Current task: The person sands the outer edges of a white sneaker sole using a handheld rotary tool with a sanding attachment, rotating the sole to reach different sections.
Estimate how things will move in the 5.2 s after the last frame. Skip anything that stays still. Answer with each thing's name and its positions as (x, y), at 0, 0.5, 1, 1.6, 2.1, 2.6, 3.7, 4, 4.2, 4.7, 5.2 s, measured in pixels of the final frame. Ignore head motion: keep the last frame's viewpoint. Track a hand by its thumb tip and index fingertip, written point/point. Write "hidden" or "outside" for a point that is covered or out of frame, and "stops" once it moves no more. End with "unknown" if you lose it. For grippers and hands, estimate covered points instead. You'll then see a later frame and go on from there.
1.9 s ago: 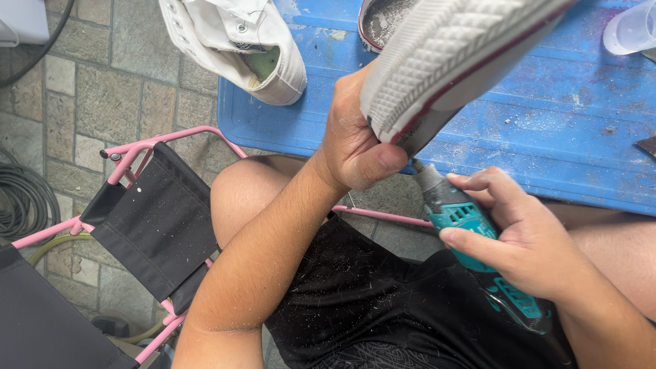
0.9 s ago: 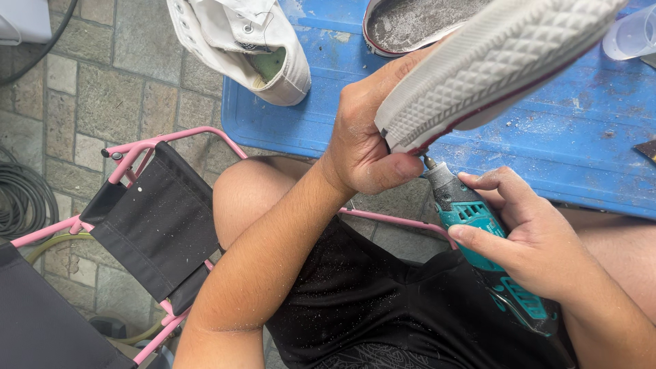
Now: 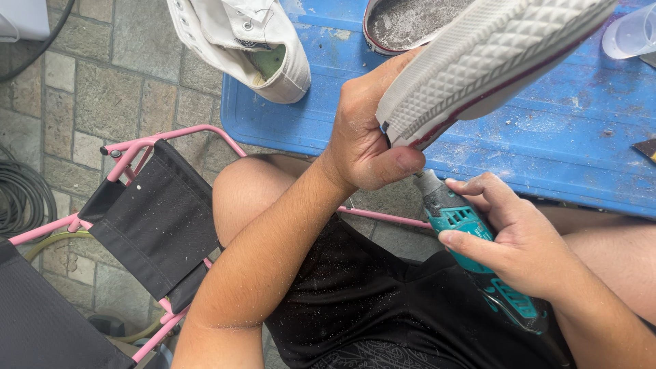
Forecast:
white rubber sneaker sole with navy and red stripes: (492, 59) (458, 55) (495, 61) (506, 66) (511, 66) (520, 69) (517, 69) (512, 69) (508, 68) (489, 81) (442, 108)
teal and black rotary tool: (477, 247) (484, 241) (483, 237) (486, 235) (475, 242) (474, 241) (476, 241) (476, 241) (490, 236) (489, 238) (494, 238)
left hand: (414, 161)/(437, 62) (405, 149)/(433, 72) (419, 161)/(442, 58) (422, 169)/(459, 41) (422, 172)/(461, 42) (433, 175)/(467, 48) (429, 174)/(459, 51) (426, 173)/(460, 46) (429, 171)/(456, 42) (417, 180)/(445, 42) (413, 168)/(448, 69)
right hand: (450, 238)/(450, 194) (455, 232)/(456, 186) (454, 230)/(455, 179) (455, 226)/(459, 177) (447, 232)/(447, 187) (449, 230)/(449, 185) (449, 234)/(448, 188) (452, 232)/(450, 187) (454, 228)/(453, 178) (458, 228)/(459, 179) (474, 233)/(471, 184)

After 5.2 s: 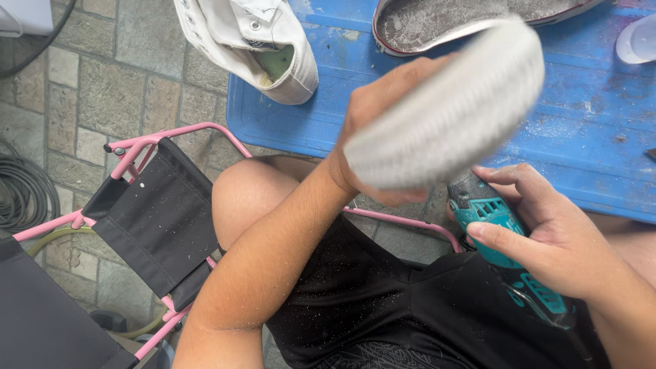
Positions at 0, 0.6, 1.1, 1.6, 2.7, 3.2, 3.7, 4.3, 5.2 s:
white rubber sneaker sole with navy and red stripes: (451, 108) (476, 148) (459, 149) (438, 150) (424, 148) (427, 146) (421, 135) (397, 119) (406, 133)
teal and black rotary tool: (500, 239) (493, 243) (489, 248) (484, 255) (498, 249) (483, 253) (488, 248) (493, 246) (490, 252)
left hand: (422, 168)/(458, 68) (435, 236)/(475, 86) (459, 212)/(470, 86) (467, 157)/(470, 84) (457, 140)/(457, 81) (462, 158)/(456, 81) (433, 210)/(442, 84) (417, 206)/(429, 120) (437, 183)/(433, 90)
right hand: (479, 233)/(478, 185) (468, 236)/(466, 192) (463, 236)/(462, 173) (455, 240)/(450, 193) (468, 235)/(466, 192) (452, 238)/(454, 191) (457, 232)/(461, 185) (461, 233)/(464, 184) (456, 235)/(454, 185)

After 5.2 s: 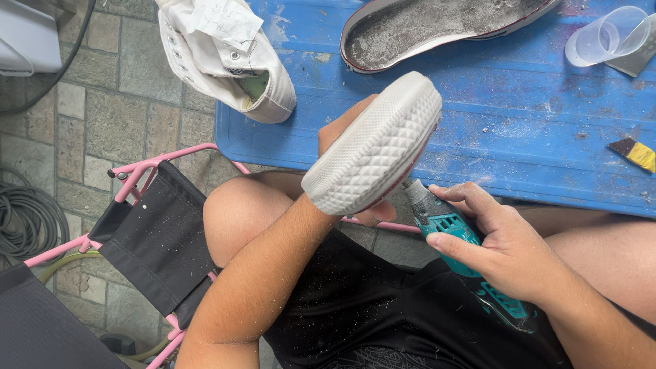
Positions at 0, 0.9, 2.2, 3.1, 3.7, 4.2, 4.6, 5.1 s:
white rubber sneaker sole with navy and red stripes: (374, 146) (394, 159) (414, 159) (419, 160) (420, 165) (413, 163) (348, 209) (333, 188)
teal and black rotary tool: (466, 254) (472, 242) (480, 248) (482, 252) (480, 253) (486, 247) (484, 250) (507, 261)
left hand: (402, 192)/(399, 104) (405, 130)/(424, 94) (435, 163)/(423, 94) (438, 163)/(425, 92) (437, 162)/(426, 97) (433, 162)/(424, 96) (425, 231)/(398, 120) (402, 214)/(391, 133)
right hand: (432, 239)/(430, 191) (438, 229)/(445, 183) (441, 234)/(437, 186) (446, 235)/(442, 200) (446, 236)/(439, 201) (451, 236)/(445, 187) (454, 237)/(447, 191) (483, 261)/(464, 211)

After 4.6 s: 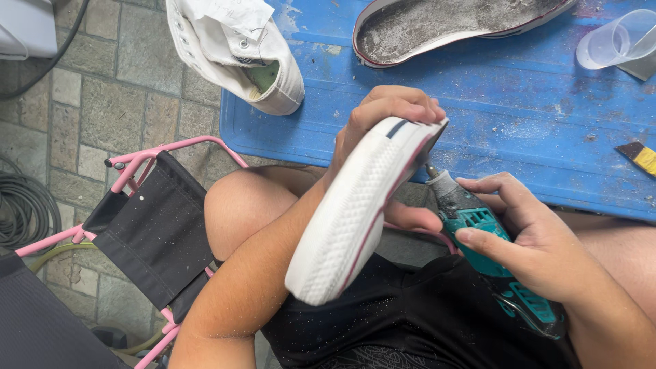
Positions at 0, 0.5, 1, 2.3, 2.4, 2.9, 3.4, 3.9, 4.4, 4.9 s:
white rubber sneaker sole with navy and red stripes: (361, 203) (346, 181) (361, 193) (368, 212) (369, 214) (369, 213) (368, 210) (368, 205) (367, 195) (370, 196)
teal and black rotary tool: (492, 250) (514, 262) (503, 269) (505, 259) (506, 259) (495, 264) (503, 258) (503, 258) (491, 265) (493, 266)
left hand: (439, 227)/(417, 113) (416, 210)/(409, 126) (415, 185)/(435, 147) (420, 200)/(447, 169) (419, 200)/(446, 172) (422, 196)/(444, 171) (425, 193)/(445, 171) (427, 187)/(438, 164) (429, 182)/(436, 161) (432, 181)/(436, 162)
right hand: (462, 236)/(456, 190) (490, 261)/(470, 211) (484, 255)/(462, 215) (478, 241)/(457, 202) (478, 240)/(459, 202) (463, 244)/(445, 211) (472, 239)/(457, 202) (474, 241)/(461, 200) (460, 245)/(451, 207) (459, 246)/(449, 210)

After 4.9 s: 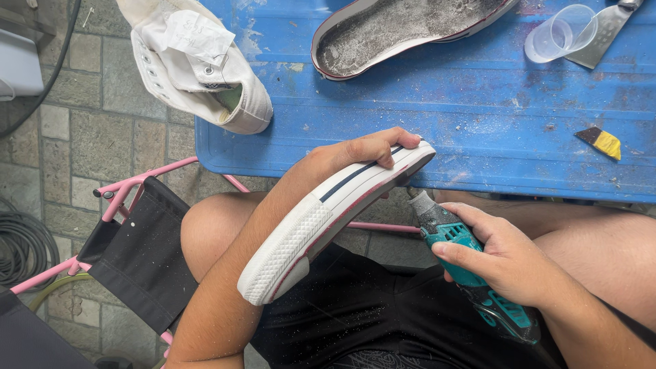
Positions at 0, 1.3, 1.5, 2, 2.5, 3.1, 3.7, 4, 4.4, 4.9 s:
white rubber sneaker sole with navy and red stripes: (331, 211) (329, 207) (338, 227) (349, 240) (346, 236) (344, 236) (339, 222) (333, 209) (332, 208) (327, 204)
teal and black rotary tool: (469, 263) (468, 263) (483, 258) (478, 254) (472, 253) (468, 254) (479, 253) (468, 259) (468, 259) (460, 265)
left hand: (387, 190)/(391, 172) (384, 191)/(392, 161) (384, 193)/(399, 174) (388, 199)/(416, 177) (387, 194)/(410, 173) (384, 192)/(407, 174) (387, 194)/(404, 170) (392, 185)/(403, 161) (387, 190)/(397, 161) (385, 192)/(388, 153)
right hand: (434, 247)/(425, 212) (435, 249)/(430, 208) (450, 244)/(439, 204) (442, 239)/(438, 201) (436, 237)/(437, 200) (437, 238)/(436, 201) (442, 237)/(443, 202) (431, 245)/(432, 206) (435, 247)/(431, 206) (429, 249)/(430, 206)

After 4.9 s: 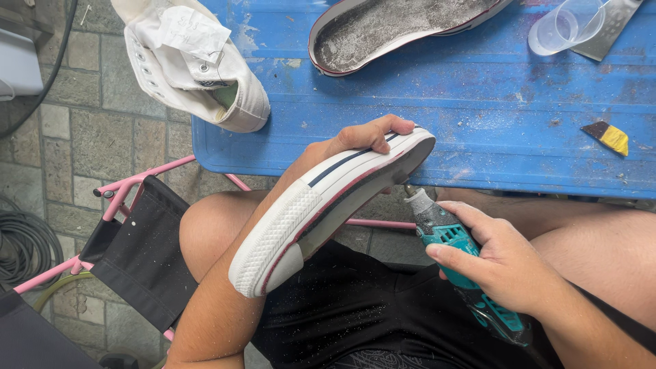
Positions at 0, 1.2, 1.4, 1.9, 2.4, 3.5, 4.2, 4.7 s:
white rubber sneaker sole with navy and red stripes: (326, 203) (333, 210) (338, 220) (338, 212) (370, 246) (382, 185) stops
teal and black rotary tool: (463, 263) (481, 255) (486, 252) (482, 257) (577, 257) (566, 250) (491, 252) (467, 265)
left hand: (385, 190)/(388, 150) (390, 188)/(395, 159) (389, 192)/(394, 163) (394, 190)/(398, 152) (429, 249)/(414, 196) (372, 174)/(419, 141) (379, 190)/(412, 144) (376, 185)/(409, 143)
right hand: (431, 248)/(432, 203) (448, 241)/(445, 201) (452, 236)/(449, 198) (454, 249)/(447, 204) (610, 278)/(527, 216) (575, 262)/(523, 202) (463, 238)/(450, 209) (436, 256)/(422, 213)

